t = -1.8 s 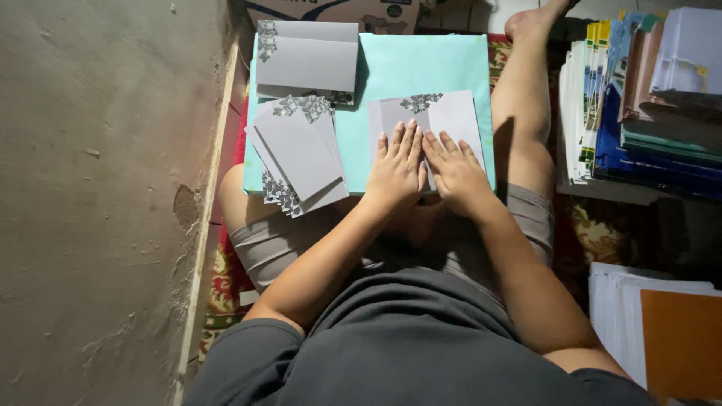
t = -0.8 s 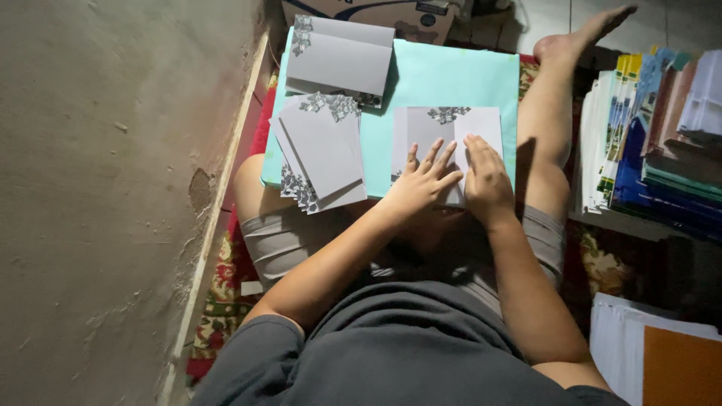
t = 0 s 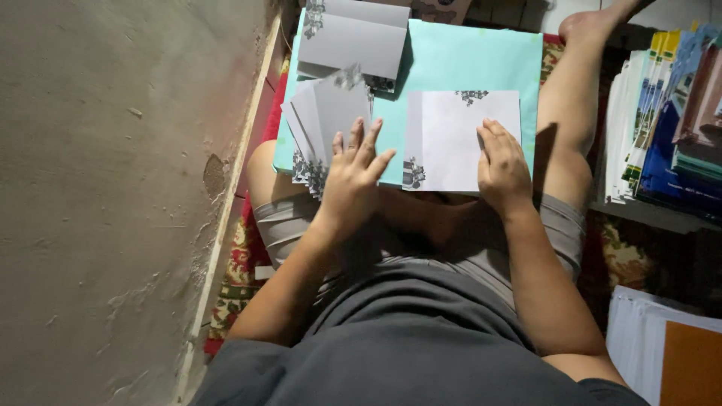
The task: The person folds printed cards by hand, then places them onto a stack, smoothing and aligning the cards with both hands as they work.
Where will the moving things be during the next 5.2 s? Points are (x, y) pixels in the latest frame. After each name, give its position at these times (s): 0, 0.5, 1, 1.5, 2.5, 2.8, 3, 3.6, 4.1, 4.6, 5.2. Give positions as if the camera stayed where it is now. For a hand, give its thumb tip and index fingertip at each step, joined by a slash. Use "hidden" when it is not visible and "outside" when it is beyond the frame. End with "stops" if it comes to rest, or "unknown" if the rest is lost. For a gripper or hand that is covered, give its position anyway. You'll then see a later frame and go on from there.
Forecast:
grey floral card: (463, 140) (463, 140) (464, 142) (464, 140) (458, 138) (450, 139) (446, 142) (442, 142) stops
left hand: (378, 165)/(393, 152) (468, 172)/(487, 142) (470, 184)/(476, 146) (478, 182)/(480, 142) (480, 146)/(477, 132) (450, 135)/(449, 100) (454, 137)/(448, 96) (456, 128)/(463, 98) (456, 128)/(456, 95) stops
right hand: (485, 151)/(477, 128) (483, 150)/(480, 129) (520, 145)/(520, 126) (505, 156)/(530, 135) (520, 148)/(515, 132) (462, 164)/(465, 133) (464, 170)/(461, 135) (470, 161)/(466, 128) (473, 168)/(468, 133) (472, 183)/(463, 144) (471, 171)/(463, 131)

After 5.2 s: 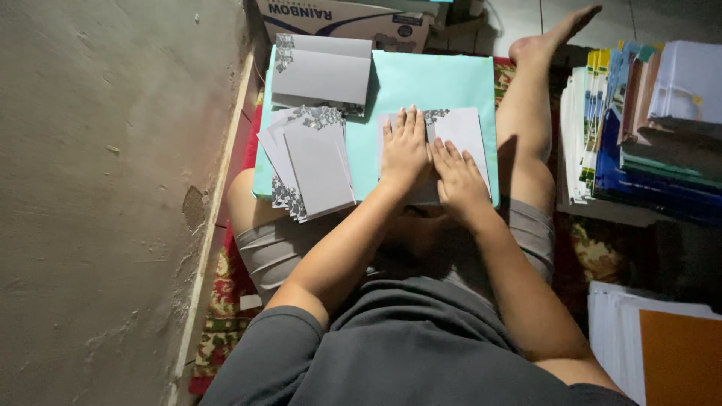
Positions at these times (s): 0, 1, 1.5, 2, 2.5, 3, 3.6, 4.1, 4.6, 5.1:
left hand: (425, 145)/(420, 113) (431, 148)/(433, 121) (434, 144)/(432, 117) (429, 152)/(425, 120) (433, 136)/(434, 110) (428, 150)/(425, 117) (426, 149)/(420, 116) (430, 136)/(431, 109) (426, 138)/(416, 106) (427, 141)/(424, 108)
right hand: (442, 183)/(431, 146) (439, 167)/(435, 137) (443, 180)/(437, 147) (444, 190)/(433, 157) (443, 173)/(437, 139) (435, 157)/(429, 126) (439, 146)/(432, 116) (443, 184)/(437, 153) (442, 174)/(434, 143) (430, 142)/(428, 112)

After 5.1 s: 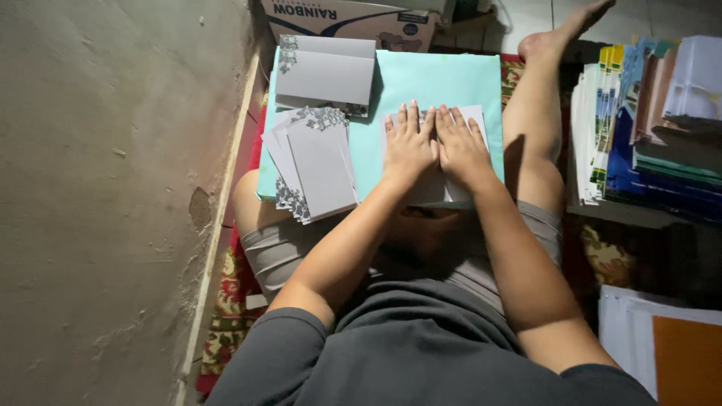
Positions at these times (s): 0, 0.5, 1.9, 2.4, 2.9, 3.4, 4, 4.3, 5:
grey floral card: (414, 156) (419, 157) (418, 156) (420, 155) (418, 157) (417, 161) (416, 160) (414, 161) (304, 148)
left hand: (434, 144)/(431, 110) (436, 142)/(434, 110) (435, 167)/(431, 134) (445, 139)/(439, 108) (435, 165)/(428, 132) (436, 167)/(429, 136) (443, 197)/(451, 159) (433, 213)/(448, 180) (355, 207)/(327, 154)
right hand: (437, 145)/(436, 114) (449, 174)/(443, 142) (449, 170)/(441, 138) (456, 194)/(452, 162) (448, 169)/(442, 140) (440, 138)/(433, 113) (457, 175)/(449, 152) (454, 175)/(447, 153) (347, 167)/(355, 135)

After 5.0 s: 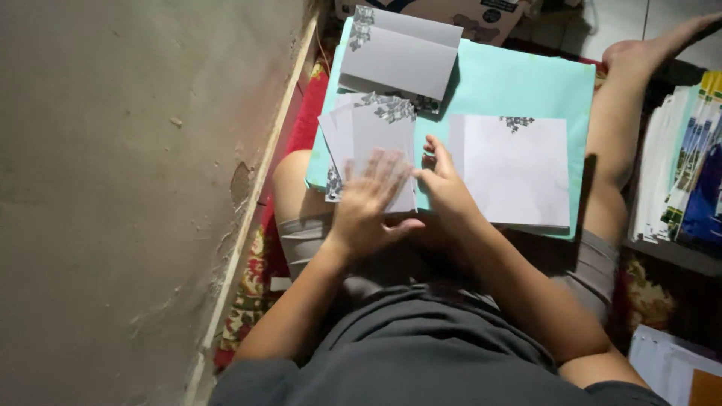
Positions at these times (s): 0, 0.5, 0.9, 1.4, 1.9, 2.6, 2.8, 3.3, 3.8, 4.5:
small pile of folded grey cards: (370, 153) (341, 168) (353, 183) (419, 201) (448, 187) (402, 179) (392, 160) (397, 149) (398, 145) (398, 156)
left hand: (424, 226)/(410, 166) (337, 169)/(306, 153) (349, 177)/(337, 154) (359, 92)/(341, 87) (356, 88)/(343, 83) (354, 179)/(366, 176) (325, 212)/(342, 144) (362, 167)/(350, 141) (363, 176)/(368, 143) (380, 180)/(359, 159)
right hand: (415, 174)/(428, 139) (367, 173)/(381, 139) (377, 180)/(381, 157) (454, 201)/(448, 188) (483, 189)/(473, 170) (449, 190)/(457, 173) (424, 179)/(424, 168) (431, 178)/(478, 108) (446, 170)/(439, 128) (432, 176)/(445, 156)

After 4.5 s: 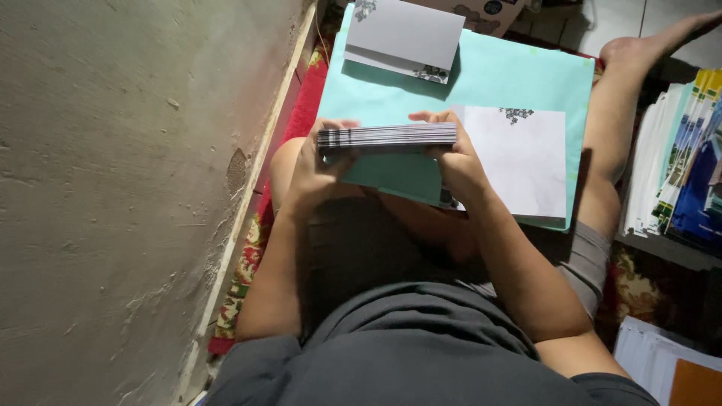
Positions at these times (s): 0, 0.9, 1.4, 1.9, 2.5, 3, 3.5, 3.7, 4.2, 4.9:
small pile of folded grey cards: (387, 139) (388, 131) (366, 126) (447, 72) (413, 29) (403, 38) (392, 78) hidden hidden hidden
thick stack of folded grey cards: (403, 39) (403, 39) (403, 39) (403, 39) (403, 39) (409, 47) (401, 50) (403, 63) (395, 65) (397, 73)
left hand: (367, 158)/(346, 136) (352, 139)/(347, 130) (320, 131)/(318, 123) (373, 112)/(298, 91) (364, 15)/(354, 3) (365, 23)/(358, 27) (354, 86)/(341, 44) (367, 100)/(349, 64) (364, 103)/(344, 62) (364, 101)/(350, 66)
right hand: (420, 154)/(433, 133) (361, 139)/(359, 132) (482, 125)/(479, 117) (464, 81)/(476, 51) (459, 38)/(457, 17) (436, 47)/(442, 48) (443, 90)/(447, 43) (438, 101)/(443, 46) (382, 115)/(363, 55) (451, 111)/(444, 41)

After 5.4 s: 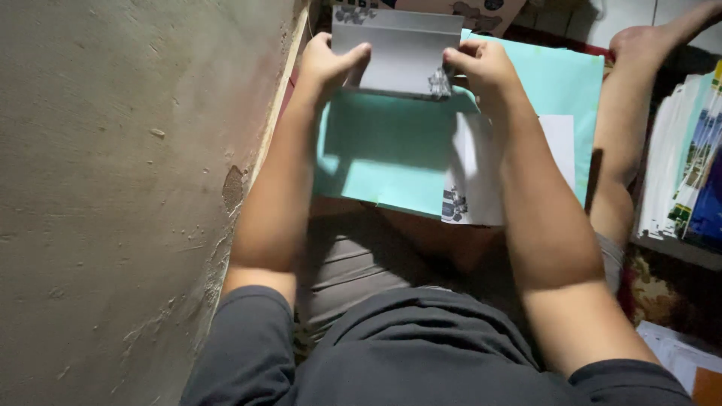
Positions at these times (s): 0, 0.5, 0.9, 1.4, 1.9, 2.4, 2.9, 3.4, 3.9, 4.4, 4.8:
grey floral card: (508, 170) (508, 170) (508, 170) (508, 170) (509, 166) (506, 166) (508, 166) (498, 172) (488, 166) (477, 162) (472, 162)
left hand: (369, 47)/(328, 34) (370, 40)/(343, 35) (398, 65)/(382, 38) (504, 191)/(521, 162) (513, 234)/(535, 171) (515, 210)/(526, 157) (510, 205)/(521, 158) (514, 197)/(519, 159) (491, 161)/(490, 117) (496, 177)/(514, 138) (500, 157)/(510, 120)
right hand: (442, 53)/(447, 62) (453, 37)/(465, 20) (587, 255)/(572, 242) (719, 389)/(701, 364) (564, 192)/(581, 168) (540, 192)/(569, 172) (550, 196)/(574, 163) (540, 208)/(545, 185) (511, 196)/(511, 179) (513, 202)/(504, 183) (512, 197)/(509, 157)

